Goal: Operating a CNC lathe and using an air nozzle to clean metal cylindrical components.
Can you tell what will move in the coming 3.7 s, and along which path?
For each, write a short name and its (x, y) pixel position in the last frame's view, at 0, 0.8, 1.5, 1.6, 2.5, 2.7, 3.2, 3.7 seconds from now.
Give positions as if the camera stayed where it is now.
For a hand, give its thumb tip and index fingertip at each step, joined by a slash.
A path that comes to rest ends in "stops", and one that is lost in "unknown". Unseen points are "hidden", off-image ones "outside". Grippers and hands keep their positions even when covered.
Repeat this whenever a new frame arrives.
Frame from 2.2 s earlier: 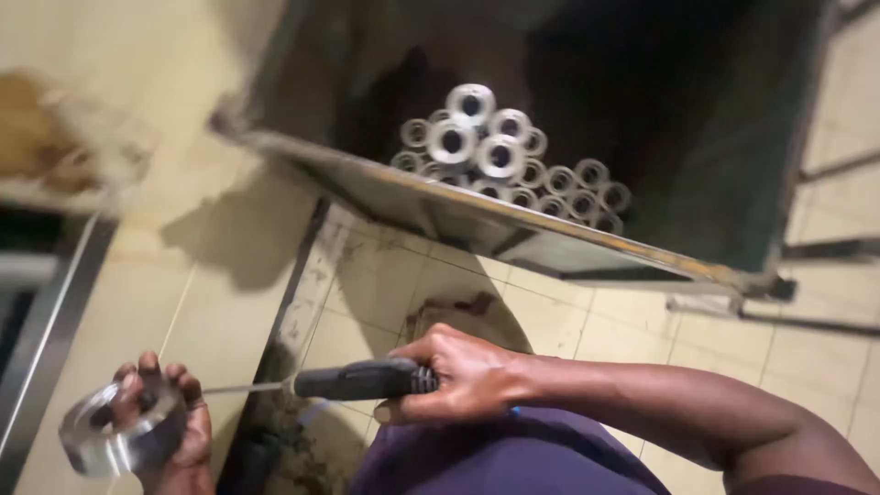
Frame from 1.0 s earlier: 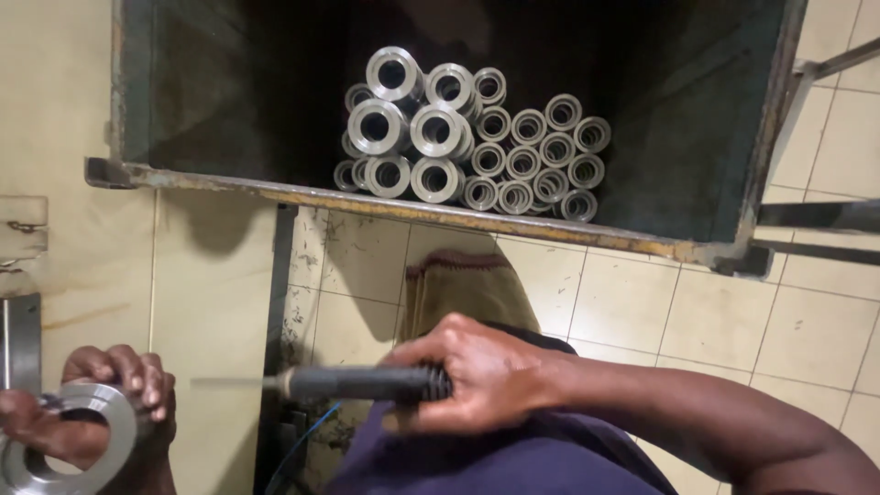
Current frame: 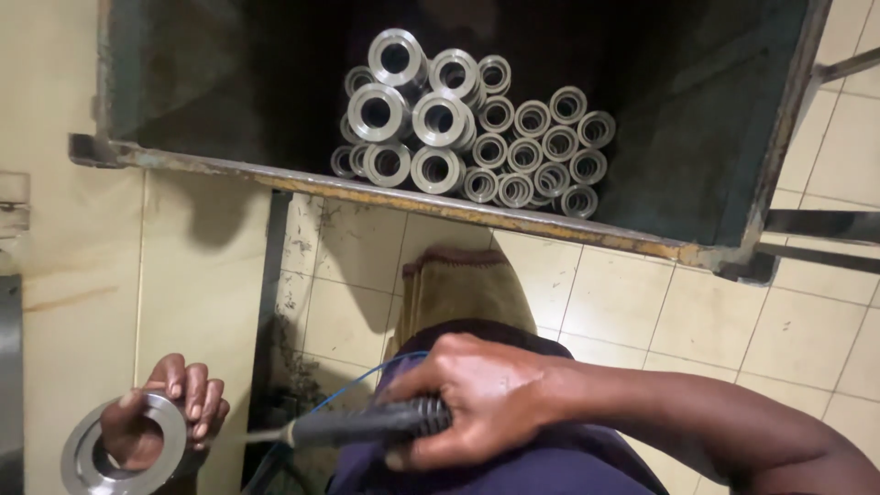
shiny machined metal ring: (124, 445) (152, 414) (116, 450) (87, 449) outside outside outside outside
black air gun with long nozzle: (355, 425) (377, 361) (356, 396) (394, 391) (243, 372) (232, 358) (215, 324) (149, 301)
left hand: (125, 396)/(169, 398) (186, 379)/(209, 367) (92, 408)/(37, 406) (29, 400)/(28, 404) outside outside outside outside
right hand: (402, 452)/(399, 419) (428, 412)/(412, 385) (395, 446)/(381, 398) (429, 411)/(411, 353) (288, 411)/(262, 365) (274, 392)/(257, 345) (266, 348)/(243, 325) (190, 333)/(166, 300)

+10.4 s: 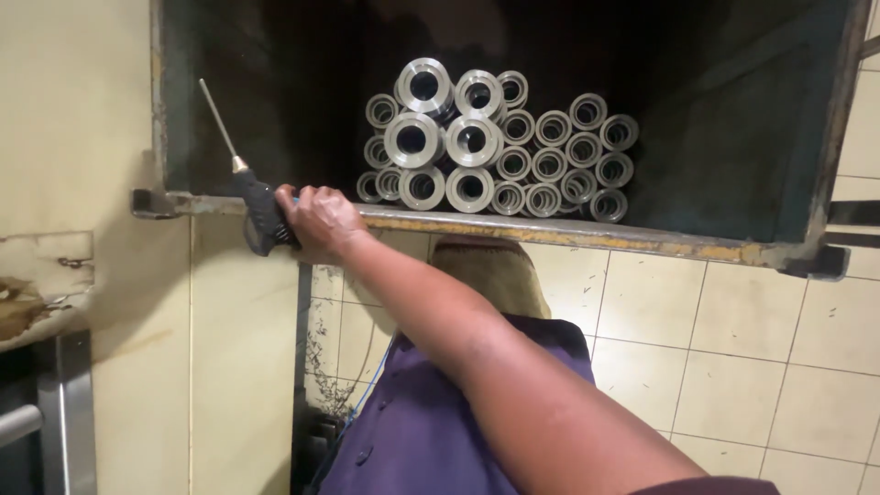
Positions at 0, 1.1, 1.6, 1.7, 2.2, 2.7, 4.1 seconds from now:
black air gun with long nozzle: (259, 203) (268, 208) (279, 197) (282, 191) (296, 180) (283, 189) (294, 188)
black sliding lathe door with bar handle: (19, 426) (19, 426) (19, 426) (19, 426) outside outside outside
right hand: (297, 249)/(292, 189) (291, 249)/(303, 193) (303, 240)/(307, 177) (299, 243)/(308, 172) (314, 231)/(307, 166) (310, 251)/(301, 170) (319, 237)/(313, 178)

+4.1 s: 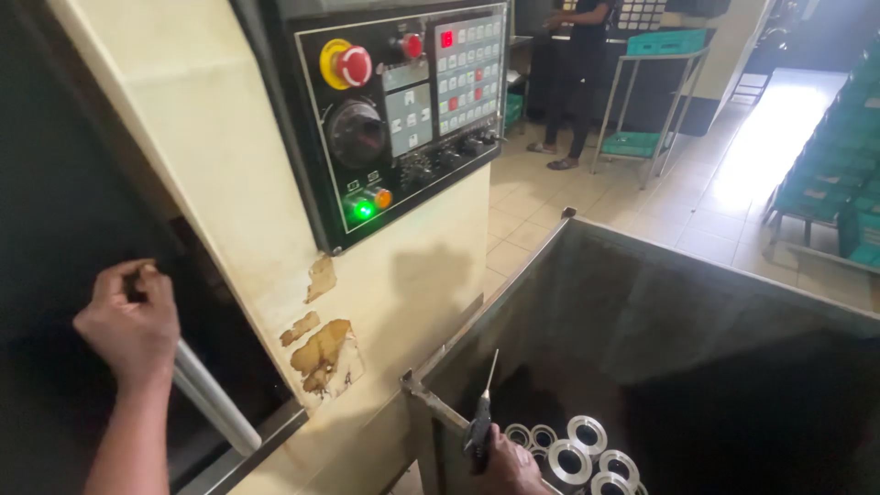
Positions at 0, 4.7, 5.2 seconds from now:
black sliding lathe door with bar handle: (69, 261) outside outside
left hand: (144, 269)/(151, 272) (130, 273)/(132, 270) (69, 292)/(76, 293)

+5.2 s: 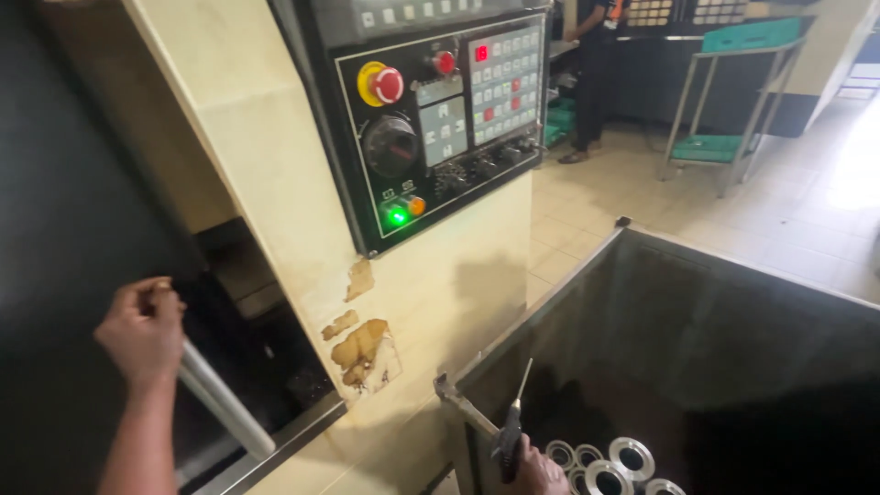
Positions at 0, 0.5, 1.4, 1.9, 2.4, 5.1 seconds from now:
black sliding lathe door with bar handle: (83, 275) (126, 328) (114, 355) (106, 347) (97, 345) (117, 395)
left hand: (161, 286)/(166, 287) (125, 307)/(132, 308) (102, 337)/(108, 331) (107, 329)/(111, 328) (104, 324)/(113, 323) (86, 349)/(106, 351)

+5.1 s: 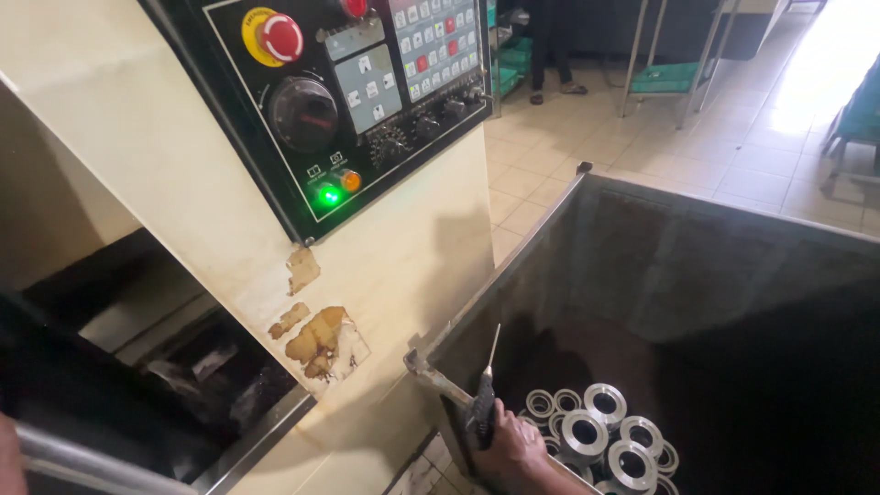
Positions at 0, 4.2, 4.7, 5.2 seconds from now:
black sliding lathe door with bar handle: (48, 419) outside outside outside
left hand: outside/(23, 375) outside outside outside

